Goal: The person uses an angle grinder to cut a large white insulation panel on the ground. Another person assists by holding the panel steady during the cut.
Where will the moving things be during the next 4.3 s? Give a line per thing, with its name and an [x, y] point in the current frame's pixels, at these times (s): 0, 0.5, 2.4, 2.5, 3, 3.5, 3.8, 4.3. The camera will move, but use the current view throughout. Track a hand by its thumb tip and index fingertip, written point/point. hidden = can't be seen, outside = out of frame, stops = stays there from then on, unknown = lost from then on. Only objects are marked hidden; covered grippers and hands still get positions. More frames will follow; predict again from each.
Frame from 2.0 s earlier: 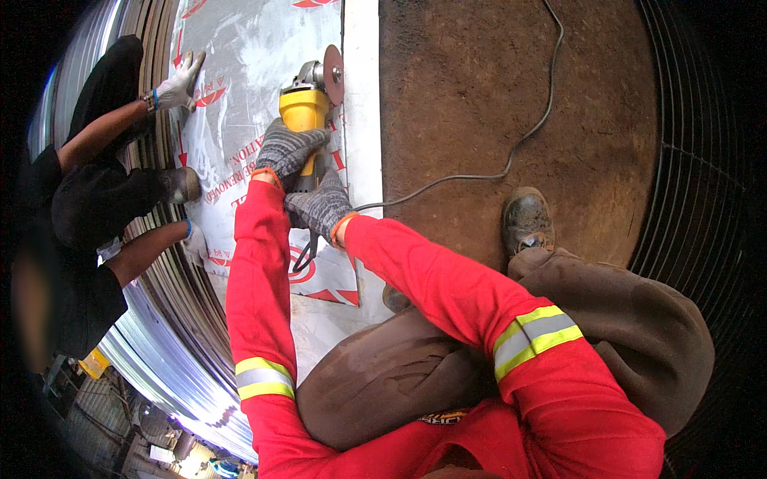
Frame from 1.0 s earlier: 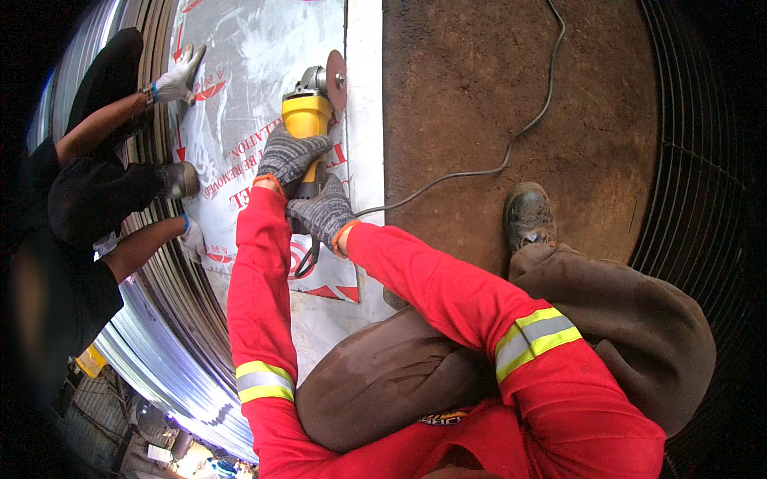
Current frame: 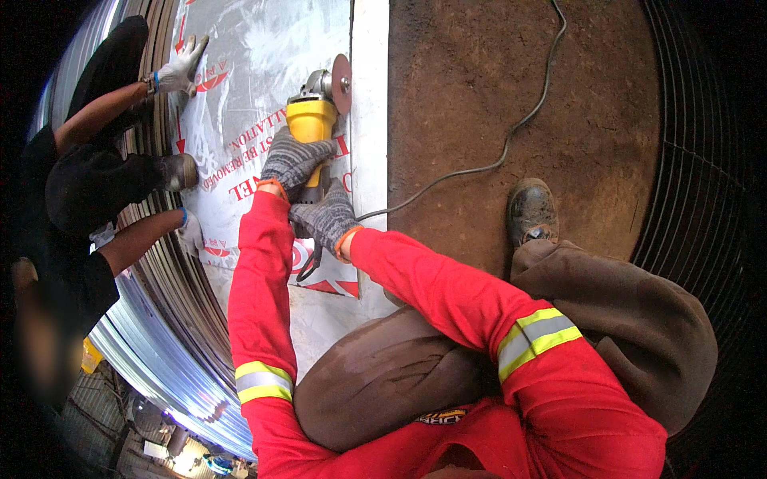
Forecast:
yellow corded angle grinder: [310, 122] [313, 126] [312, 157] [310, 159] [317, 165] [315, 175] [317, 178] [319, 189]
left hand: [330, 148]/[318, 132] [333, 152]/[319, 140] [330, 183]/[316, 168] [327, 187]/[313, 172] [337, 192]/[322, 173] [337, 203]/[319, 185] [338, 207]/[317, 190] [335, 215]/[317, 196]
right hand: [284, 208]/[311, 184] [290, 214]/[318, 189] [291, 246]/[319, 214] [288, 252]/[316, 221] [300, 249]/[323, 224] [298, 261]/[316, 234] [301, 263]/[323, 235] [301, 273]/[321, 247]

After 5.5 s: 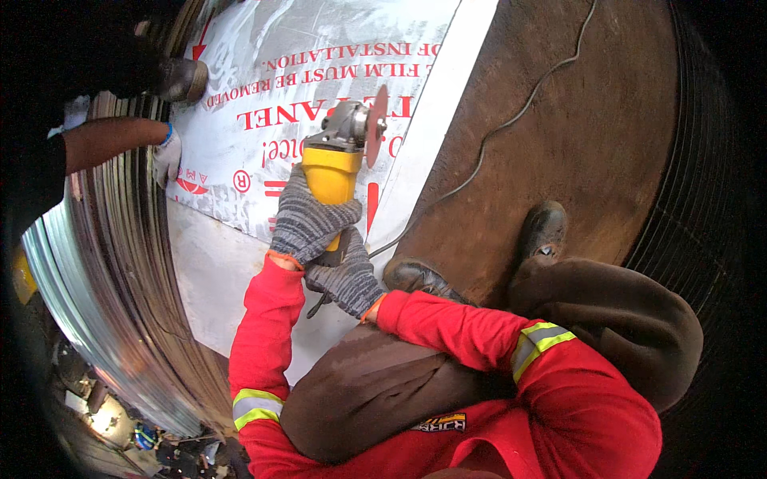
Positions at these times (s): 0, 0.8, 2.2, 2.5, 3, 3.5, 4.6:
yellow corded angle grinder: [331, 175] [328, 152] [340, 135] [346, 148] [356, 157] [359, 150] [356, 147]
left hand: [356, 203]/[326, 169] [353, 189]/[317, 157] [371, 169]/[342, 140] [365, 182]/[344, 149] [369, 190]/[356, 161] [374, 182]/[364, 158] [369, 180]/[359, 163]
right hand: [301, 261]/[319, 229] [297, 269]/[327, 224] [384, 180]/[439, 169] [380, 189]/[426, 182] [376, 216]/[424, 208] [370, 215]/[416, 209] [364, 216]/[413, 208]

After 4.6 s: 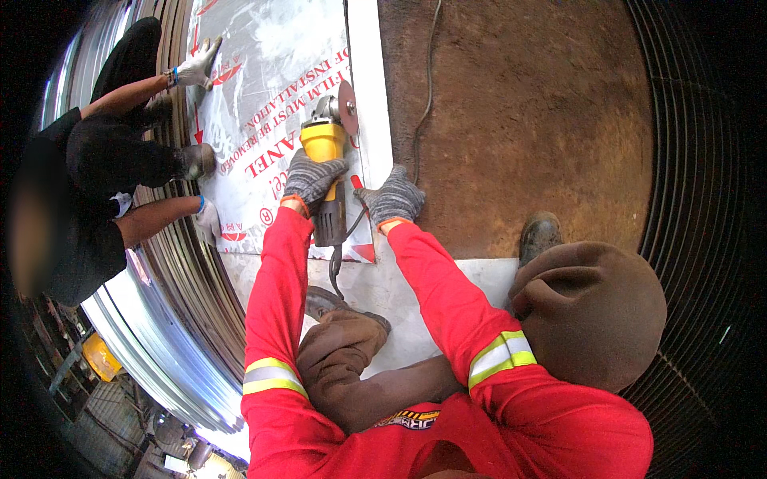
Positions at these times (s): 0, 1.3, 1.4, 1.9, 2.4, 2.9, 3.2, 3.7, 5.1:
yellow corded angle grinder: [322, 145] [322, 154] [323, 156] [323, 162] [324, 166] [324, 172] [324, 175] [325, 179] [329, 196]
left hand: [342, 164]/[332, 155] [342, 176]/[331, 167] [341, 176]/[328, 168] [343, 182]/[329, 172] [341, 185]/[329, 178] [341, 190]/[330, 181] [342, 194]/[331, 185] [341, 199]/[329, 188] [347, 215]/[330, 202]
right hand: [359, 195]/[400, 174] [381, 169]/[397, 173] [381, 169]/[397, 172] [381, 169]/[397, 171] [382, 167]/[397, 170] [381, 167]/[396, 169] [380, 165]/[396, 166] stops

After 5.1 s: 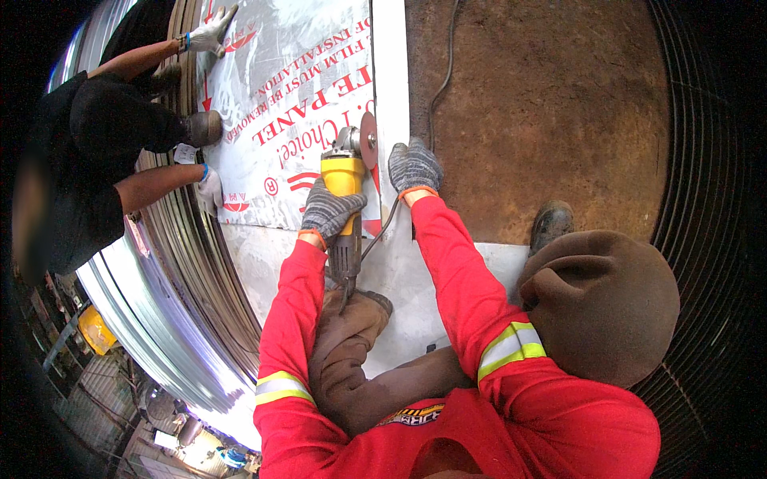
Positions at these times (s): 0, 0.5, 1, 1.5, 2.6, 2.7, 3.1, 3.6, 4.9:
yellow corded angle grinder: [343, 176] [343, 181] [344, 188] [345, 196] [312, 180] [322, 182] [331, 181] [337, 179] [344, 169]
left hand: [362, 198]/[343, 181] [362, 203]/[343, 184] [362, 208]/[341, 190] [358, 217]/[343, 197] [333, 201]/[321, 174] [341, 206]/[330, 180] [346, 202]/[338, 183] [355, 200]/[347, 185] [362, 191]/[354, 183]
right hand: [400, 144]/[412, 147] [399, 143]/[411, 146] [398, 143]/[410, 144] [399, 140]/[408, 140] [439, 197]/[445, 188] [435, 198]/[445, 188] [405, 201]/[408, 188] [377, 215]/[416, 186] [375, 211]/[416, 181]

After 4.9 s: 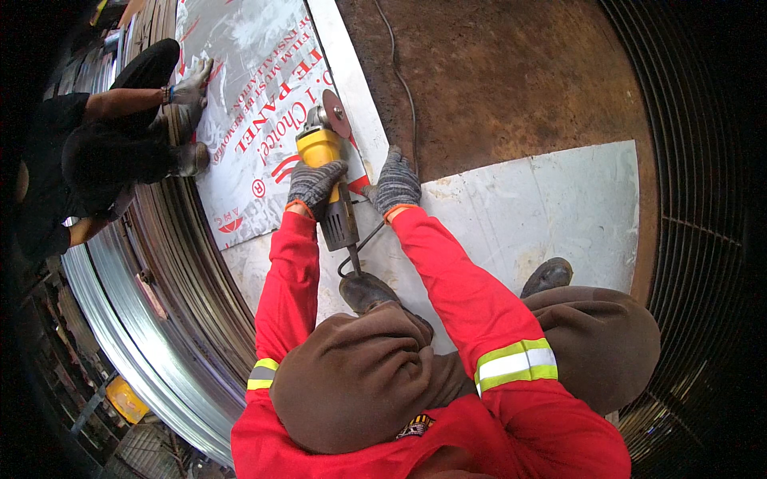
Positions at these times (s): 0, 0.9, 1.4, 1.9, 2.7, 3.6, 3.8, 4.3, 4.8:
yellow corded angle grinder: [319, 150] [321, 153] [322, 157] [324, 157] [331, 167] [329, 172] [329, 171] [332, 176] [330, 183]
left hand: [342, 165]/[333, 164] [341, 170]/[334, 170] [343, 170]/[336, 170] [344, 172]/[336, 169] [354, 183]/[341, 177] [352, 188]/[341, 183] [353, 188]/[342, 184] [353, 193]/[344, 188] [354, 198]/[345, 194]
right hand: [364, 191]/[398, 150] [366, 195]/[400, 144] [366, 195]/[400, 146] [367, 194]/[401, 144] [353, 103]/[376, 95] [399, 194]/[405, 174] [396, 218]/[397, 197] [349, 251]/[347, 229] [348, 261]/[365, 232]

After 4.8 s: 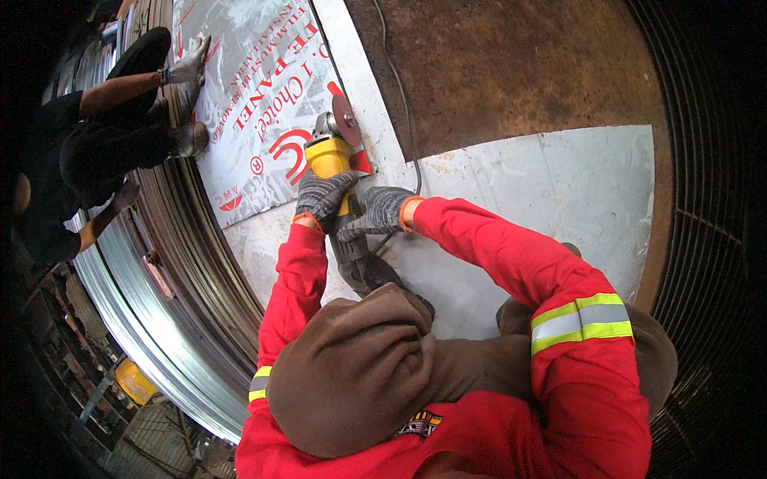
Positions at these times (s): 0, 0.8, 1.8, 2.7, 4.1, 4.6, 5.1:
yellow corded angle grinder: [328, 158] [333, 164] [336, 174] [334, 184] [347, 188] [334, 213] [297, 246]
left hand: [354, 174]/[346, 170] [356, 181]/[346, 175] [357, 190]/[348, 185] [356, 201]/[344, 192] [370, 205]/[353, 198] [364, 225]/[345, 213] [317, 255]/[309, 242]
right hand: [344, 240]/[365, 210] [344, 244]/[375, 219] [348, 251]/[375, 230] [349, 262]/[376, 241] [361, 264]/[380, 243] [357, 292]/[378, 264] [360, 289]/[376, 256]

